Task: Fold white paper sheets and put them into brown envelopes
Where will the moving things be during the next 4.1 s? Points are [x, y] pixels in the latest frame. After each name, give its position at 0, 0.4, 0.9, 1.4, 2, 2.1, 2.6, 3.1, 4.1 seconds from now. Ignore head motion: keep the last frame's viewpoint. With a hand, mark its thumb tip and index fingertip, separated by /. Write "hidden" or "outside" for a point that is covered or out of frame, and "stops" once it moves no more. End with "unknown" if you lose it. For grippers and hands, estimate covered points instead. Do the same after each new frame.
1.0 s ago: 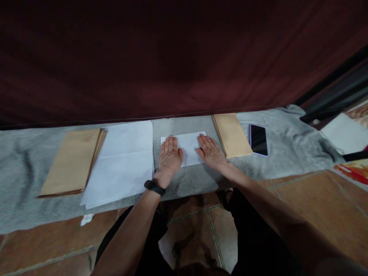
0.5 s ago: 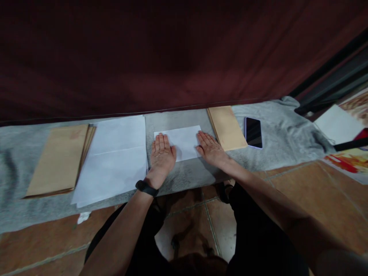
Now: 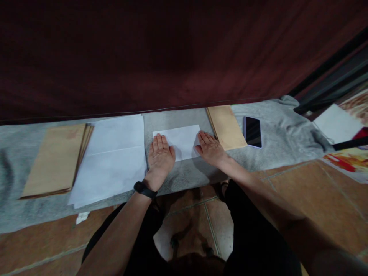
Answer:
left hand: [171, 148]/[162, 137] [180, 149]/[175, 135] [181, 150]/[177, 137] [172, 150]/[165, 138] [164, 152]/[157, 141] [163, 151]/[157, 139] [157, 147]/[147, 133] [159, 147]/[155, 144] [166, 165]/[165, 153]
right hand: [197, 147]/[198, 135] [194, 143]/[195, 131] [186, 148]/[186, 136] [192, 146]/[195, 134] [199, 145]/[199, 134] [200, 144]/[199, 134] [200, 143]/[199, 133] [184, 156]/[178, 140] [203, 159]/[184, 154]

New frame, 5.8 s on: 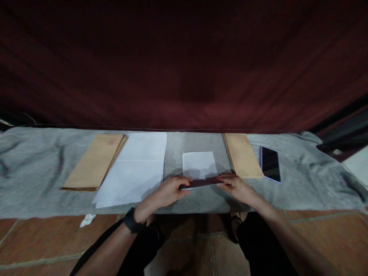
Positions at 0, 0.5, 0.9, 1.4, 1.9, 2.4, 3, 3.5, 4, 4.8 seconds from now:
folded white paper sheet: [200, 172] [201, 177] [202, 172] [222, 150] [210, 156] [199, 166] stops
left hand: [189, 193]/[194, 189] [205, 186]/[210, 175] [199, 167]/[200, 158] [186, 152]/[186, 148] [196, 161]/[194, 155] [179, 170]/[175, 152] [197, 175]/[197, 161] [199, 181]/[204, 166] [193, 176]/[195, 162] [197, 171]/[197, 158]
right hand: [218, 185]/[212, 184] [226, 189]/[210, 190] [225, 187]/[209, 181] [228, 165]/[227, 170] [219, 169]/[222, 170] [218, 177]/[219, 177] [214, 173]/[210, 164] [199, 183]/[199, 167] [206, 183]/[208, 165] [207, 175]/[206, 162]

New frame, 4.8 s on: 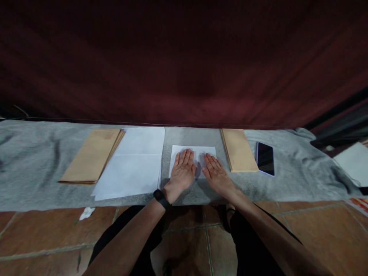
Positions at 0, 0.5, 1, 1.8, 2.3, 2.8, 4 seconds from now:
left hand: [195, 165]/[195, 153] [193, 159]/[193, 148] [190, 158]/[186, 147] [183, 165]/[177, 153] [204, 172]/[200, 159] [183, 166]/[177, 155] [184, 159]/[180, 149]
right hand: [204, 169]/[204, 157] [197, 162]/[196, 152] [199, 160]/[202, 149] [210, 166]/[216, 156] [199, 176]/[197, 162] [210, 169]/[215, 159] [209, 160]/[214, 152]

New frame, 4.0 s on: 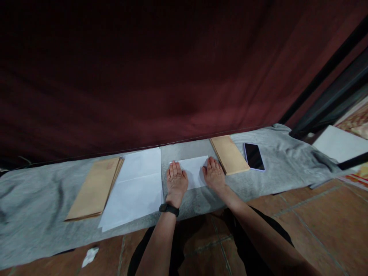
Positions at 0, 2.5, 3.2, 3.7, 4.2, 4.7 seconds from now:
left hand: [182, 173]/[177, 164] [188, 179]/[181, 168] [186, 191]/[186, 176] [183, 186]/[186, 186] [180, 173]/[180, 176] [178, 172]/[177, 173]
right hand: [205, 168]/[208, 160] [211, 176]/[205, 170] [210, 186]/[202, 182] [208, 178]/[210, 182] [204, 169]/[203, 167] [203, 167]/[203, 162]

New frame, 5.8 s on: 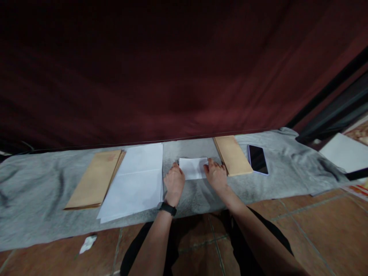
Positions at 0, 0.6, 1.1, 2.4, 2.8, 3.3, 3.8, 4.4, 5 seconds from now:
left hand: [178, 169]/[177, 169] [178, 169]/[177, 168] [180, 168]/[180, 164] [189, 171]/[183, 161] [190, 171]/[185, 161] [185, 170]/[179, 161] [195, 173]/[191, 161] stops
right hand: [206, 166]/[209, 162] [196, 172]/[197, 162] [196, 173]/[197, 162] [210, 170]/[210, 160] [196, 174]/[195, 164] [203, 172]/[204, 161] [206, 171]/[207, 161] [209, 171]/[209, 161] [198, 177]/[197, 166]

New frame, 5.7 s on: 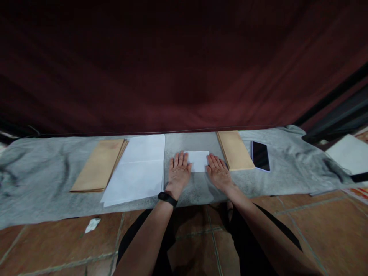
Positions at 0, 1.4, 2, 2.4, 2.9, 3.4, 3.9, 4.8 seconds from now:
folded white paper sheet: [196, 161] [195, 161] [195, 161] [195, 161] [196, 161] [199, 156] [197, 153] [198, 168]
left hand: [190, 165]/[186, 154] [201, 166]/[202, 154] [193, 163]/[191, 153] [187, 164]/[183, 153] [185, 163]/[180, 153] [199, 167]/[192, 152] [192, 154]/[196, 155] [185, 168]/[183, 163]
right hand: [209, 167]/[208, 156] [201, 162]/[201, 154] [203, 163]/[205, 153] [207, 164]/[210, 154] [211, 164]/[211, 160] [210, 157]/[212, 162] [211, 155]/[209, 153] [209, 158]/[207, 150]

